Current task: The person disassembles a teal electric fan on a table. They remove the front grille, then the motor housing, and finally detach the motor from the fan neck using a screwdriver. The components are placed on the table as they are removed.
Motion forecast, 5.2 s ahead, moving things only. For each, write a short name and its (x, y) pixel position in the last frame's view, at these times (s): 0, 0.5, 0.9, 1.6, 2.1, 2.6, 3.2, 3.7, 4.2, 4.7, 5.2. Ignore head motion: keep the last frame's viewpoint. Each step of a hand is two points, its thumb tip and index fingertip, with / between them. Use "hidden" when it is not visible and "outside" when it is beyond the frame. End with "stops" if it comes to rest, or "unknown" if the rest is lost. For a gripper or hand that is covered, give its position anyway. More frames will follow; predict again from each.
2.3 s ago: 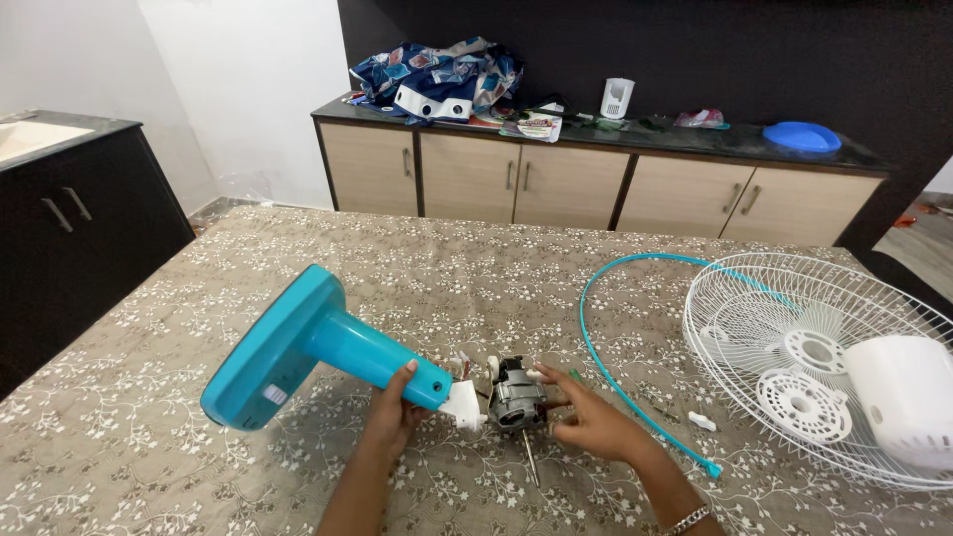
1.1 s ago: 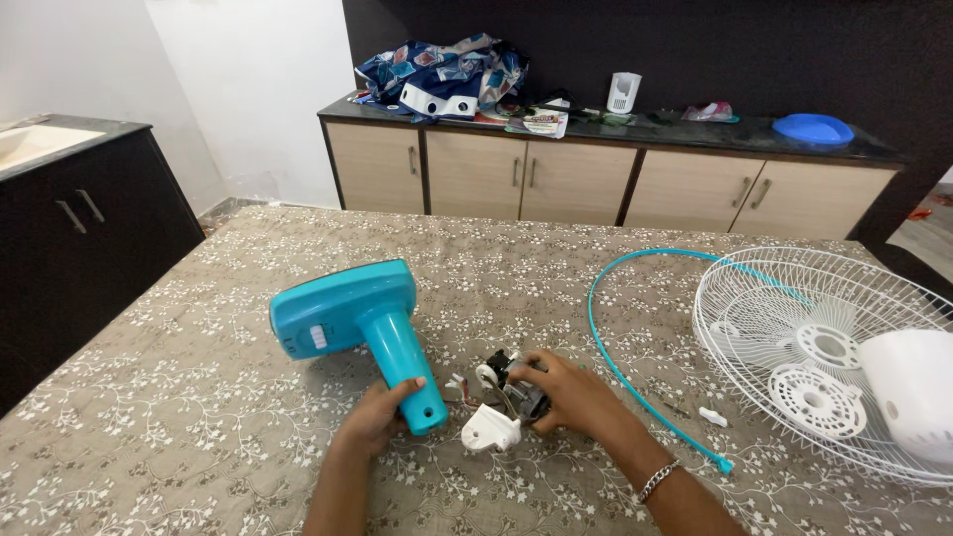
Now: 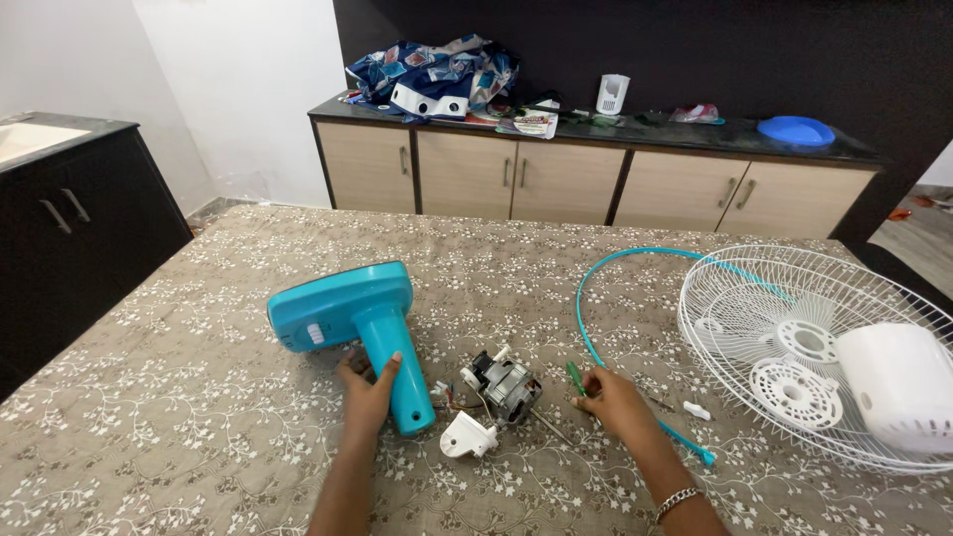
teal fan base with neck: (366, 323) (365, 321) (365, 321) (365, 321) (365, 321) (365, 321) (356, 321) (343, 325) (337, 343) (341, 348) (344, 338)
metal fan motor with white bracket: (505, 389) (505, 389) (502, 387) (509, 384) (505, 386) (505, 381) (506, 383) (504, 382) (521, 355) (521, 361) (521, 365)
green-handled screwdriver: (576, 380) (571, 362) (542, 372) (555, 376) (562, 373) (552, 404) (540, 409) (539, 404) (558, 374) (558, 379) (561, 388)
left hand: (397, 355)/(351, 349) (480, 446)/(464, 412) (466, 462)/(469, 422) (456, 443)/(474, 397) (462, 457)/(478, 405) (357, 351)/(358, 350) (392, 355)/(383, 348) (386, 358)/(370, 344) (407, 361)/(367, 343) (407, 364)/(359, 344) (390, 352)/(370, 339)
right hand: (574, 400)/(584, 389) (569, 379)/(568, 390) (511, 392)/(543, 394) (510, 395)/(544, 398) (546, 378)/(548, 400) (535, 415)/(541, 426) (526, 416)/(530, 430) (527, 412)/(532, 433) (546, 383)/(537, 403) (545, 384)/(543, 397) (548, 391)/(556, 406)

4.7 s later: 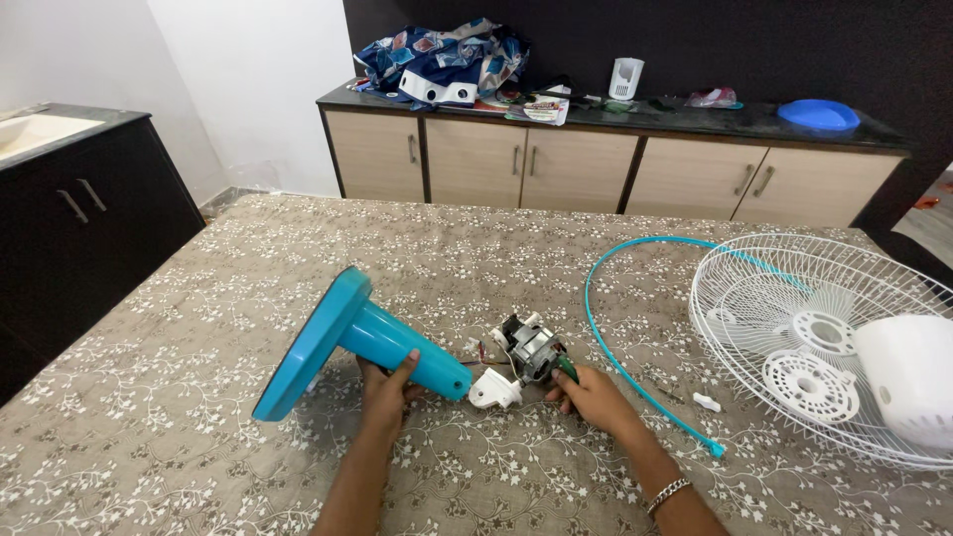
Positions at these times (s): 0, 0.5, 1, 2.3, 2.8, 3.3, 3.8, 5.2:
teal fan base with neck: (348, 337) (352, 326) (362, 313) (345, 311) stops
metal fan motor with white bracket: (530, 351) (530, 355) (531, 363) (530, 380) (499, 413) stops
green-handled screwdriver: (567, 369) (571, 379) (553, 395) (581, 376) (573, 395) (564, 393) (566, 400) (568, 413)
left hand: (415, 353)/(368, 333) (398, 341)/(379, 328) (406, 343)/(369, 320) (537, 417)/(528, 348) (497, 462)/(507, 382) (523, 373)/(511, 363) (522, 386)/(519, 373) (517, 347)/(514, 362)
right hand: (555, 374)/(552, 387) (558, 382)/(566, 397) (538, 393)/(528, 404) (552, 376)/(545, 384) (549, 396)/(550, 411) (544, 396)/(541, 413) (543, 407)/(543, 403) (548, 422)/(548, 408)

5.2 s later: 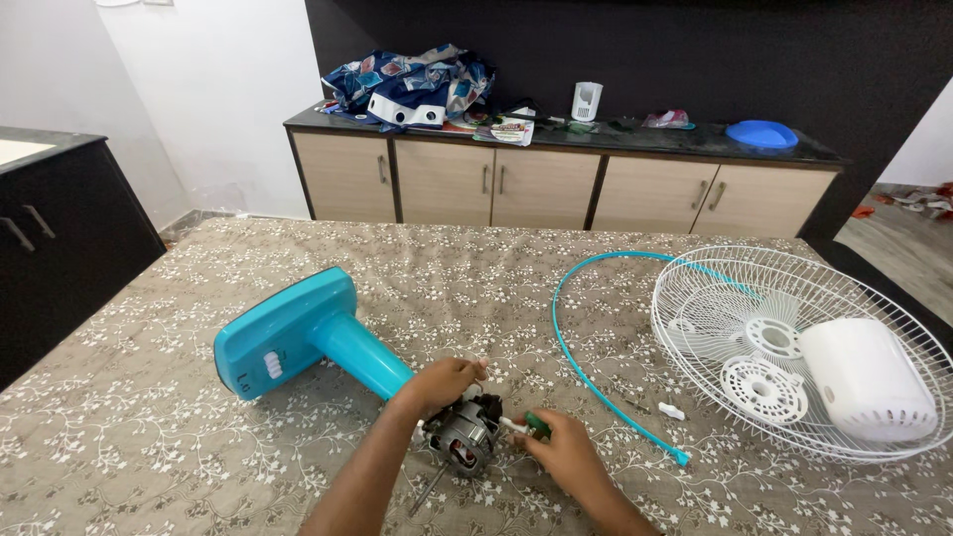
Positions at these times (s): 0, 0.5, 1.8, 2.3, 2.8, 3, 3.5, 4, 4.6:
green-handled screwdriver: (538, 427) (542, 418) (530, 421) (524, 416) (531, 407) (533, 406) (555, 408) (539, 413) (530, 430)
left hand: (486, 363)/(485, 378) (473, 385)/(467, 394) (458, 400)/(465, 388) (444, 405)/(462, 389) (447, 403)/(463, 389) (448, 404)/(463, 387) (449, 404)/(467, 389) stops
right hand: (518, 437)/(518, 423) (519, 418)/(517, 437) (511, 422)/(518, 439) (512, 421)/(516, 409) (512, 418)/(516, 412) (514, 423)/(517, 415) (534, 417)/(534, 415) (516, 427)/(517, 432) (515, 440)/(518, 425)

